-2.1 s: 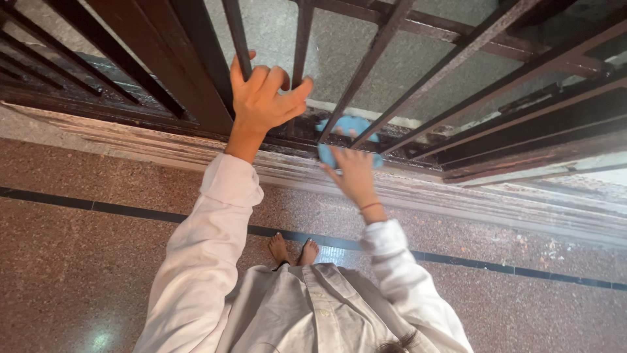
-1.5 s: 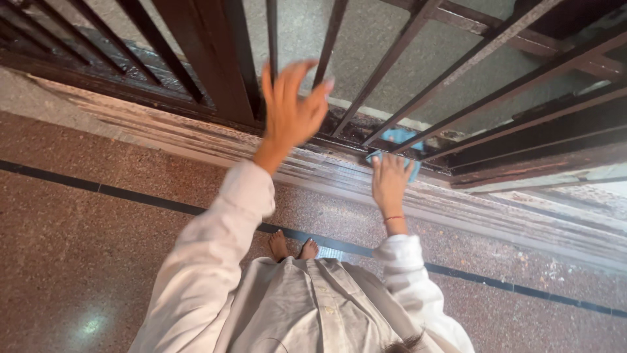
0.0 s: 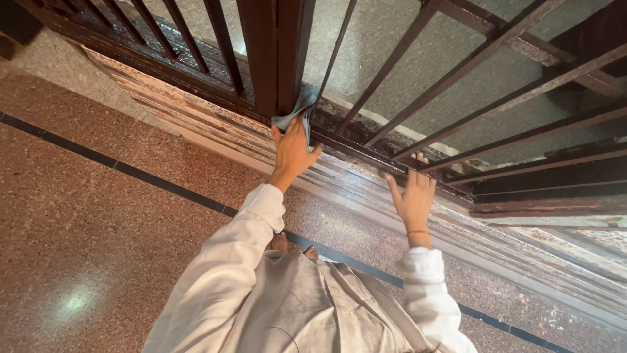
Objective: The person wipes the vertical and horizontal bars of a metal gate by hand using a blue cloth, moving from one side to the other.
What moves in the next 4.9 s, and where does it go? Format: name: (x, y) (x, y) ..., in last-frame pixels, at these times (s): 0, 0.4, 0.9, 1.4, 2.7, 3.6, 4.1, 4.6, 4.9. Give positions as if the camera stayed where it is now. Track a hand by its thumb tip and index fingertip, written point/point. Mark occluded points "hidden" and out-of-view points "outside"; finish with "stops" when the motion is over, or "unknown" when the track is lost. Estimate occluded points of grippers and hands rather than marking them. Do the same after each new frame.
blue cloth: (300, 108) (296, 111) (304, 98) (306, 98) (299, 104) (319, 90) (310, 109) (331, 75) (309, 110)
left hand: (318, 145)/(299, 112) (303, 144)/(295, 116) (306, 135)/(303, 106) (305, 130)/(305, 101) (306, 135)/(299, 107) (327, 116)/(314, 82) (317, 128)/(308, 97) (334, 106)/(324, 58) (320, 134)/(310, 95)
right hand: (389, 176)/(413, 159) (397, 142)/(404, 127) (393, 154)/(402, 139) stops

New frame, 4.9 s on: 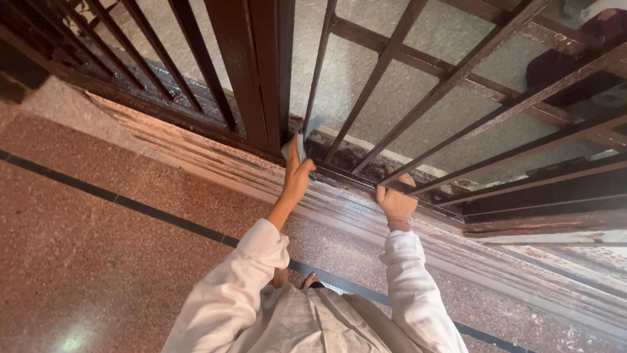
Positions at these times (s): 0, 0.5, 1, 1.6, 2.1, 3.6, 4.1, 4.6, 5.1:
blue cloth: (299, 143) (306, 119) (298, 145) (323, 79) (319, 76) (342, 40) (347, 32) (347, 16) (321, 95)
left hand: (310, 165)/(299, 130) (312, 150)/(307, 117) (302, 161)/(305, 161) (332, 113)/(330, 87) (329, 114)/(325, 86) (348, 92)/(336, 34) (349, 82)/(349, 44) (356, 64)/(358, 31) (330, 127)/(329, 103)

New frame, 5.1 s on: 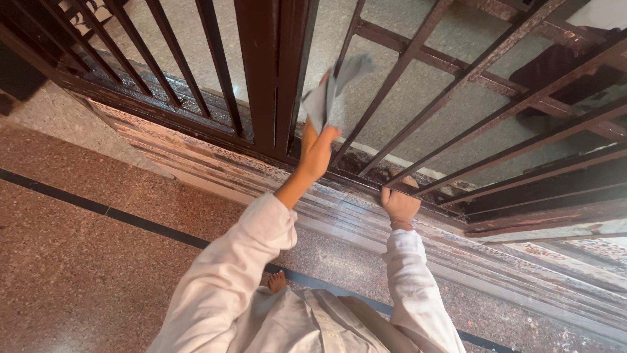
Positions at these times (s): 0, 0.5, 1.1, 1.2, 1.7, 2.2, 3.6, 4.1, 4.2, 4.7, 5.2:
blue cloth: (327, 96) (338, 59) (333, 77) (339, 78) (308, 131) (304, 141) (315, 128) (316, 132) stops
left hand: (336, 128)/(334, 105) (347, 101)/(340, 72) (345, 113)/(341, 78) (345, 119)/(335, 76) (319, 154)/(314, 129) (309, 165)/(307, 143) (293, 119)/(310, 114) (309, 103)/(324, 120) (311, 107)/(324, 117) (306, 110)/(318, 105) (303, 110)/(316, 119)

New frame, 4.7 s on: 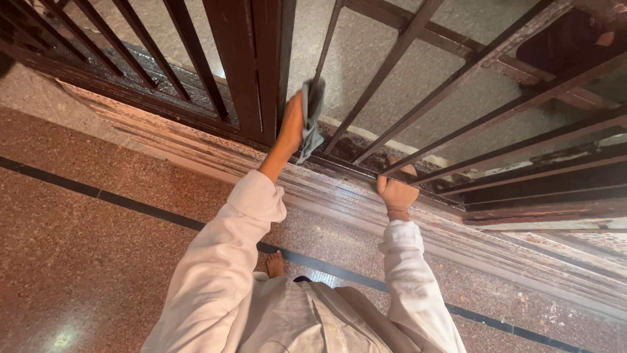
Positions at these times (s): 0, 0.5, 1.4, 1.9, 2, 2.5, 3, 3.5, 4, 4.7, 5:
blue cloth: (312, 120) (309, 123) (321, 83) (347, 50) (346, 53) (329, 101) (318, 129) (337, 68) (334, 61) (313, 126) (307, 136)
left hand: (299, 94)/(312, 88) (295, 95)/(310, 104) (309, 51)/(317, 35) outside (316, 5)/outside (304, 72)/(317, 96) (304, 108)/(309, 97) (316, 18)/(341, 34) (337, 40)/outside (299, 87)/(315, 94) (298, 105)/(309, 103)

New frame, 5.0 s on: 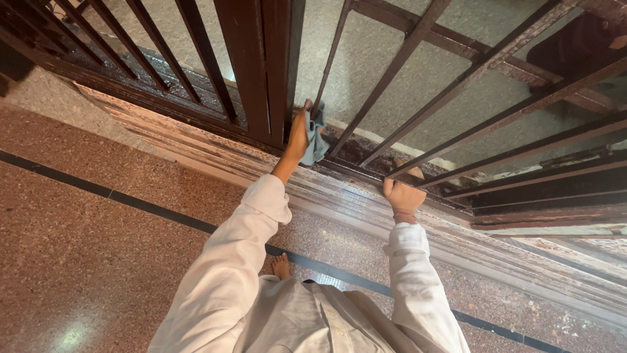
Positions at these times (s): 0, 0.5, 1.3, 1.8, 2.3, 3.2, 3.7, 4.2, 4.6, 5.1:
blue cloth: (313, 137) (314, 137) (356, 48) (331, 99) (318, 132) (307, 116) outside outside (336, 30) (338, 29)
left hand: (305, 107)/(317, 105) (304, 111)/(318, 110) (331, 1)/outside (322, 84)/(319, 56) (307, 107)/(315, 97) (309, 120)/(319, 129) (335, 24)/(341, 61) (333, 39)/(295, 5) (316, 43)/(324, 12) (333, 34)/outside

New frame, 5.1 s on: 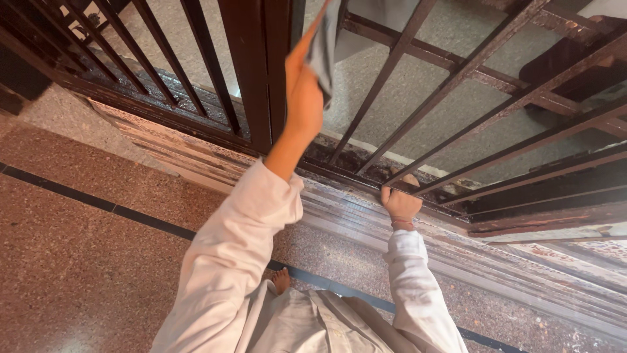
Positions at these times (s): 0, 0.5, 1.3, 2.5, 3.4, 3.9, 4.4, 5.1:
blue cloth: (326, 49) (341, 45) (367, 37) (346, 7) (352, 14) (367, 6) outside outside

